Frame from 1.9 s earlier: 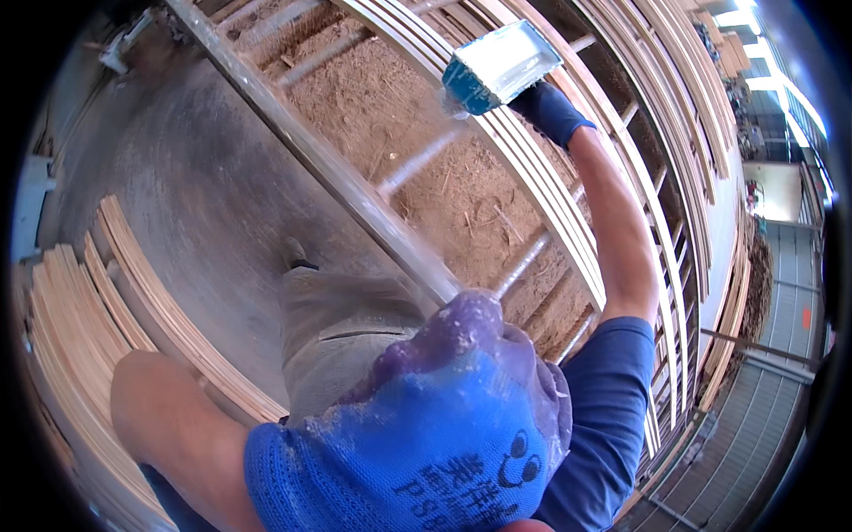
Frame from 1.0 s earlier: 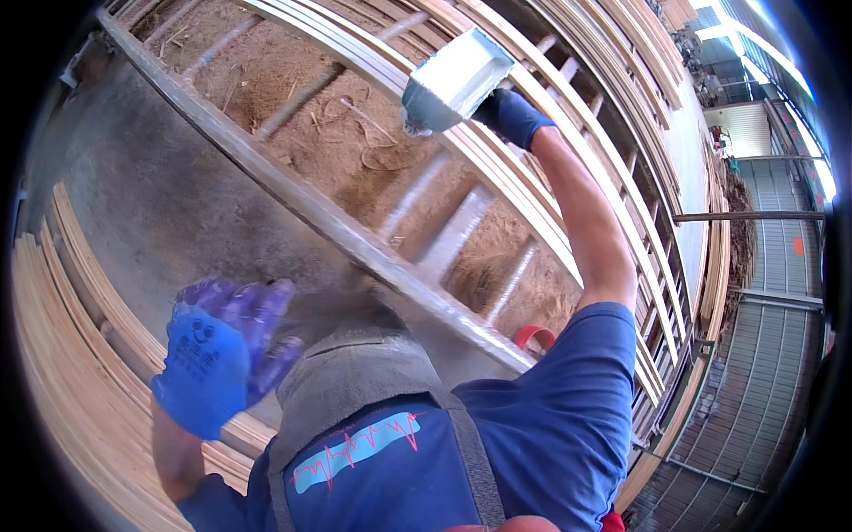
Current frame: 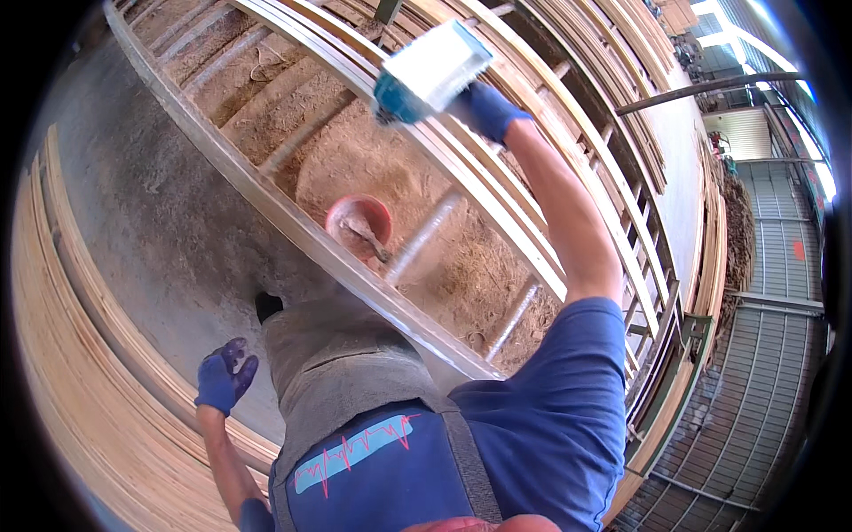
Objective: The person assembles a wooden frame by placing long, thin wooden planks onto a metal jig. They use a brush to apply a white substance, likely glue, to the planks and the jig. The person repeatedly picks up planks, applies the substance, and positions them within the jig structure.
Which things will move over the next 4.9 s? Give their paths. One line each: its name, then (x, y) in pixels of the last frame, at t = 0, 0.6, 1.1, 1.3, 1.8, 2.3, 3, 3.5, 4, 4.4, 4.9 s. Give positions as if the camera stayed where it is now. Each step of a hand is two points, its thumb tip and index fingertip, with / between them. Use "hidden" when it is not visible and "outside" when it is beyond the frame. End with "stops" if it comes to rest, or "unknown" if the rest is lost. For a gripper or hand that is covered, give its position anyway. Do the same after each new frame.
teal glue applicator box: (430, 74) (584, 247) (622, 321) (638, 355) (644, 381) (642, 354) (581, 228) (378, 34) outside outside hidden
bunch of glue-coated wooden strips: (446, 157) (446, 157) (446, 157) (592, 333) (604, 315) outside stops
left hand: (253, 361)/(241, 343) (459, 443)/(457, 427) (575, 387)/(567, 371) (595, 352)/(575, 341) (607, 326)/(586, 314) (609, 345)/(594, 332) (383, 434)/(382, 417) (240, 422)/(252, 421) (111, 301)/(119, 302) (84, 214)/(90, 217) (54, 165)/(58, 165)
right hand: (444, 105)/(444, 95) (590, 273)/(586, 256) (624, 339)/(622, 329) (638, 368)/(637, 362) (646, 393)/(646, 392) (643, 367)/(643, 362) (586, 248)/(583, 247) (384, 55)/(394, 65) outside outside unknown

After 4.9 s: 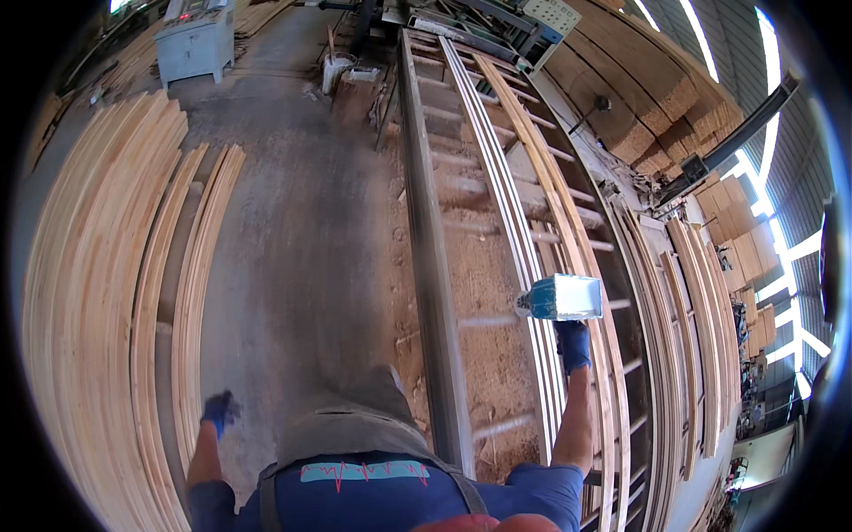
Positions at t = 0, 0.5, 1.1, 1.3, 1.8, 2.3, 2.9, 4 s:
teal glue applicator box: (562, 298) (520, 168) (483, 75) (473, 55) (455, 37) (440, 25) (381, 58) (374, 70)
left hand: (226, 393)/(233, 401) (256, 289)/(260, 303) (278, 120)/(280, 127) (301, 92)/(300, 98) (309, 94)/(308, 101) (309, 93)/(308, 99) (286, 85)/(284, 92) (273, 98)/(278, 105)
right hand: (554, 316)/(555, 325) (520, 183)/(521, 192) (484, 86)/(485, 92) (473, 65)/(474, 70) (453, 42)/(455, 47) (443, 33)/(443, 34) (381, 65)/(382, 69) (347, 68)/(348, 72)

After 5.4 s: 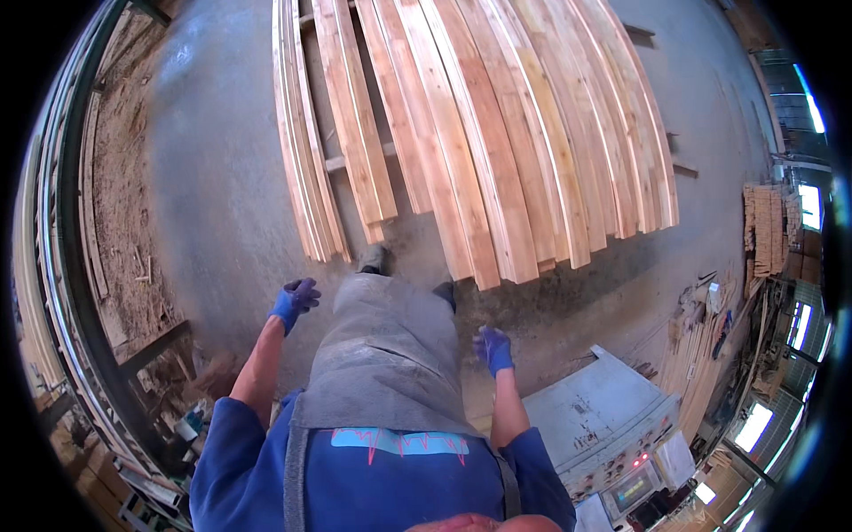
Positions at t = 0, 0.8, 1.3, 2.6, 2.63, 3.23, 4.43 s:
long reddish wooden plank: (477, 106) (477, 106) (477, 106) (477, 106) (477, 106) (477, 106) (458, 174)
left hand: (312, 280)/(317, 284) (346, 287)/(348, 293) (309, 269)/(316, 275) (338, 275)/(342, 281) (337, 276)/(341, 282) (332, 285)/(335, 288) (308, 367)/(308, 375)
right hand: (483, 328)/(482, 334) (482, 333)/(478, 337) (472, 334)/(470, 339) (477, 346)/(480, 345) (477, 346)/(480, 345) (489, 345)/(483, 348) (489, 292)/(481, 291)

